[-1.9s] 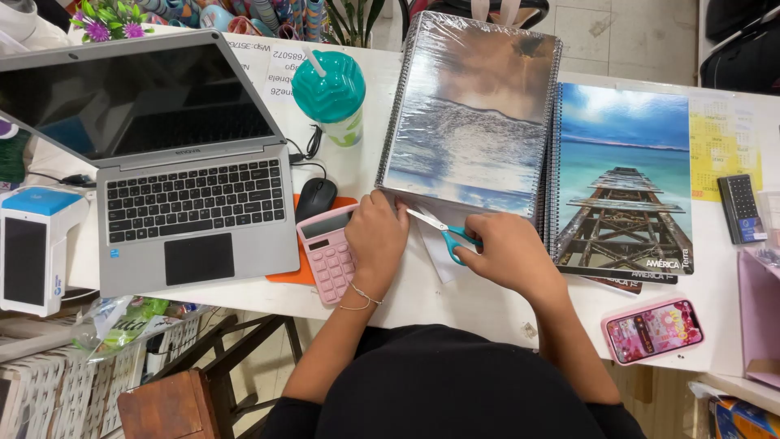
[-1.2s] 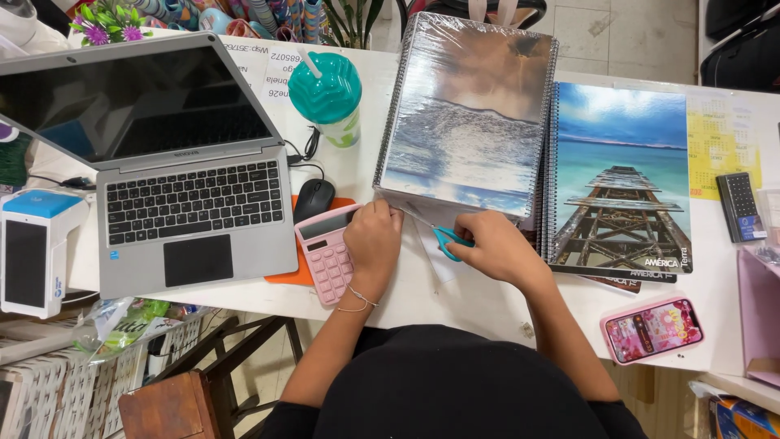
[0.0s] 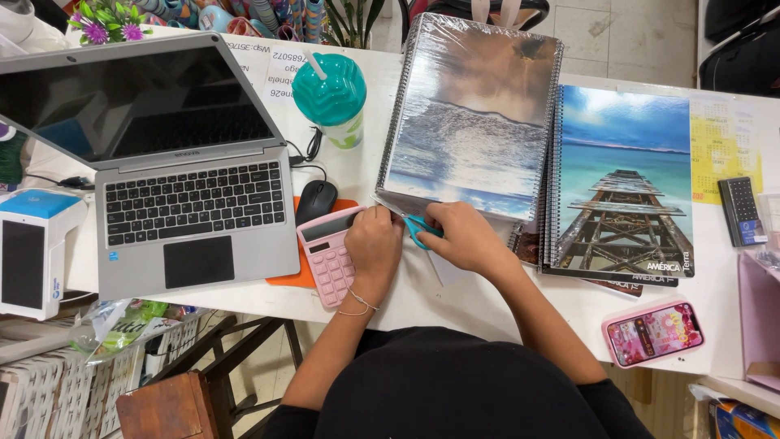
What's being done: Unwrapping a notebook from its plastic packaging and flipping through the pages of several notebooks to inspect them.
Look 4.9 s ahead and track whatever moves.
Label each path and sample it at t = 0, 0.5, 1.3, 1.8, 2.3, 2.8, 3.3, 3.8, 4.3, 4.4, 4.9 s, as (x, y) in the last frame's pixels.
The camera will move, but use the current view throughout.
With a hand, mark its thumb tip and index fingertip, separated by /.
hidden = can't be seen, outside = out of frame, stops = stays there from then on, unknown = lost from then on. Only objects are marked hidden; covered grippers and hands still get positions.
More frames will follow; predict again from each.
teal-handled scissors: (409, 223) (436, 227) (466, 198) (468, 199) (494, 197) (507, 209) (486, 250) (469, 228) (448, 245) (448, 250) (446, 243)
pink calculator: (333, 256) (333, 256) (339, 251) (334, 250) (357, 252) stops
left hand: (392, 217)/(386, 224) (398, 210)/(385, 210) (386, 205)/(377, 210) (386, 224)/(381, 221) (405, 227)/(413, 222) (427, 214)/(438, 208) (434, 204)/(433, 203) (437, 203)/(434, 204) (342, 182)/(352, 183) (339, 181)/(349, 185) (391, 193)/(384, 202)
right hand: (420, 232)/(432, 234) (452, 238)/(459, 239) (480, 207)/(487, 187) (488, 211)/(487, 185) (491, 218)/(506, 192) (487, 225)/(491, 224) (493, 253)/(477, 278) (470, 235)/(465, 255) (444, 264)/(451, 268) (459, 271)/(464, 265) (470, 248)/(465, 247)

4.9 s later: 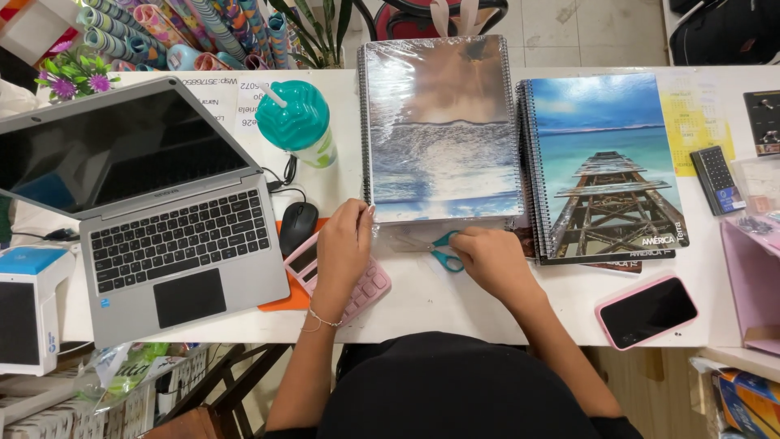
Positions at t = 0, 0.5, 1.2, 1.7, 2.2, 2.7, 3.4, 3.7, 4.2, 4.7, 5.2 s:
teal-handled scissors: (434, 249) (434, 250) (434, 250) (434, 250) (438, 254) (438, 262) (456, 254) (473, 221) (445, 214) (442, 219) (458, 213)
left hand: (371, 207)/(366, 217) (407, 210)/(398, 197) (416, 158)/(414, 149) (415, 153)/(411, 151) (421, 164)/(420, 162) (406, 167)/(414, 157) (410, 163)/(415, 159) stops
right hand: (459, 250)/(454, 250) (452, 217)/(444, 211) (491, 171)/(482, 177) (480, 179)/(475, 184) (458, 266)/(451, 246) (464, 261)/(456, 247) (454, 254)/(436, 245) (472, 221)/(464, 195) (441, 227)/(436, 211) (453, 216)/(429, 212) (443, 218)/(429, 217)

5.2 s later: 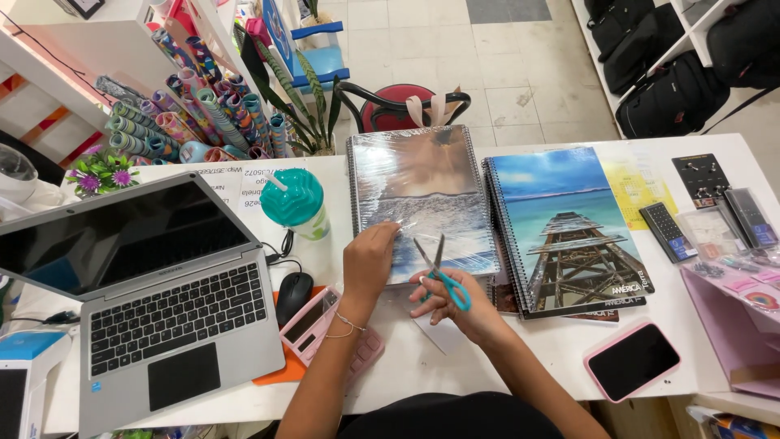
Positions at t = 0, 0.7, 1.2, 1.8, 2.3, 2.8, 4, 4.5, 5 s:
teal-handled scissors: (438, 273) (401, 273) (435, 265) (420, 266) (429, 276) (427, 254) (421, 218) (412, 206) (406, 202)
clear plastic wrap: (422, 217) (422, 215) (421, 215) (422, 216) (421, 215) (420, 216) (410, 209) (407, 210) (402, 210)
left hand: (395, 230)/(399, 226) (394, 229)/(398, 225) (396, 230)/(399, 225) (396, 230)/(399, 225) (399, 232)/(400, 230) (393, 234)/(397, 229) (381, 231)/(384, 226) (376, 231)/(381, 227) (372, 231)/(374, 229)
right hand: (424, 279)/(413, 279) (425, 290)/(412, 273) (440, 279)/(415, 272) (432, 288)/(415, 271) (437, 270)/(413, 298) (426, 257)/(420, 273) (417, 218)/(418, 239) (408, 205)/(410, 227) (401, 195)/(400, 222)

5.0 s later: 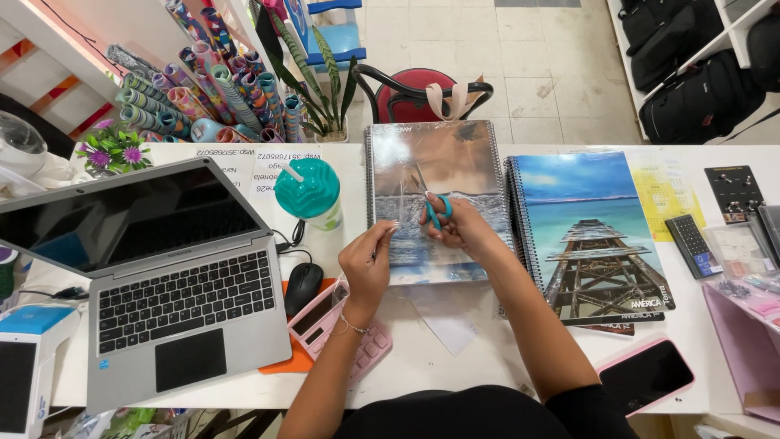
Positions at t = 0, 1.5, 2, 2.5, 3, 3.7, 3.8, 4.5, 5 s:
teal-handled scissors: (429, 199) (499, 264) (528, 303) (531, 301) (528, 289) (528, 296) (532, 294) (531, 306) (534, 312)
clear plastic wrap: (425, 207) (444, 216) (444, 215) (454, 215) (451, 211) (456, 211) stops
left hand: (392, 227)/(395, 225) (428, 279)/(432, 266) (490, 279)/(495, 263) (512, 262)/(507, 259) (499, 254)/(512, 243) (506, 249)/(509, 252) (506, 248)/(510, 252) (498, 250)/(507, 249) (497, 251)/(509, 252)
right hand: (424, 191)/(420, 218) (485, 278)/(480, 267) (533, 307)/(516, 321) (546, 302)/(514, 322) (539, 288)/(519, 310) (541, 294)/(517, 315) (545, 293)/(516, 315) (546, 309)/(516, 329) (549, 314)/(517, 336)

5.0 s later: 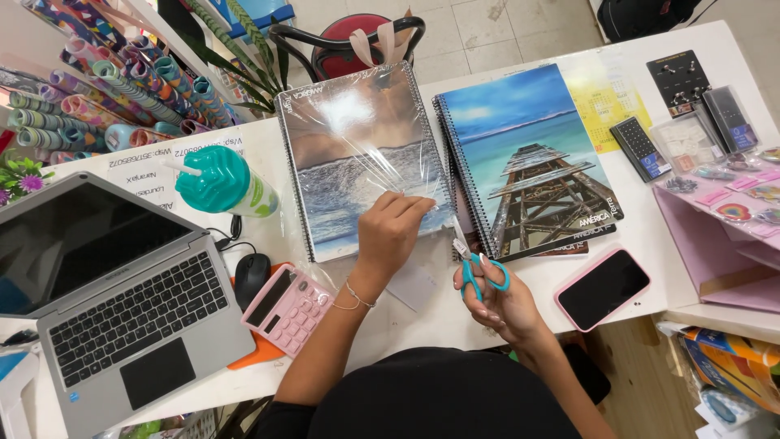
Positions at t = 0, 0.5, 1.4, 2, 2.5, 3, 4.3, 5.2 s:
teal-handled scissors: (469, 257) (465, 250) (460, 237) (456, 236) (454, 222) (470, 256) (437, 236) (475, 246)
clear plastic wrap: (370, 172) (370, 172) (372, 174) (370, 177) (370, 176) (370, 176) (360, 189) (365, 195)
left hand: (420, 204)/(431, 203) (421, 204)/(431, 204) (420, 212)/(426, 212) (414, 215)/(422, 216) (411, 212)/(418, 214) (411, 206)/(421, 208) (303, 238)/(320, 259) (422, 293)/(422, 282)
right hand: (483, 257)/(457, 285) (478, 249)/(453, 277) (474, 235)/(450, 261) (470, 231)/(444, 261) (463, 222)/(453, 248) (490, 252)/(458, 288) (443, 232)/(425, 254) (461, 251)/(460, 249)

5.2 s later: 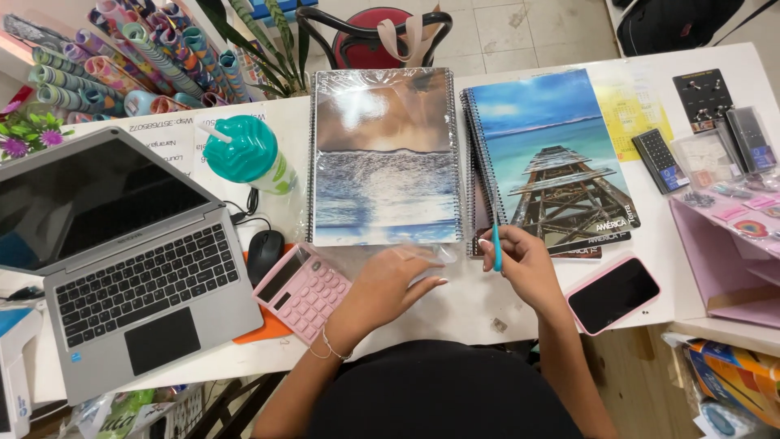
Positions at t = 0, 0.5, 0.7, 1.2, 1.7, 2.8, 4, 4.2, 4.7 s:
teal-handled scissors: (496, 238) (497, 247) (499, 245) (506, 259) (490, 252) (492, 254) (478, 216) (480, 219) (476, 212)
clear plastic wrap: (386, 182) (386, 182) (386, 182) (396, 177) (397, 176) (400, 170) (387, 166) stops
left hand: (444, 277)/(442, 267) (434, 217)/(459, 223) (457, 218)/(428, 179) (479, 223)/(475, 220) (492, 227)/(487, 223) (505, 200)/(500, 197) (434, 177)/(447, 153) (443, 174)/(455, 148) (457, 163)/(458, 156)
right hand: (482, 241)/(480, 239) (495, 252)/(481, 260) (499, 254)/(488, 261) (512, 285)/(508, 258) (492, 273)/(500, 254) (498, 278)/(502, 260) (482, 238)/(491, 221) (482, 242)/(493, 224) (477, 231)/(489, 219)

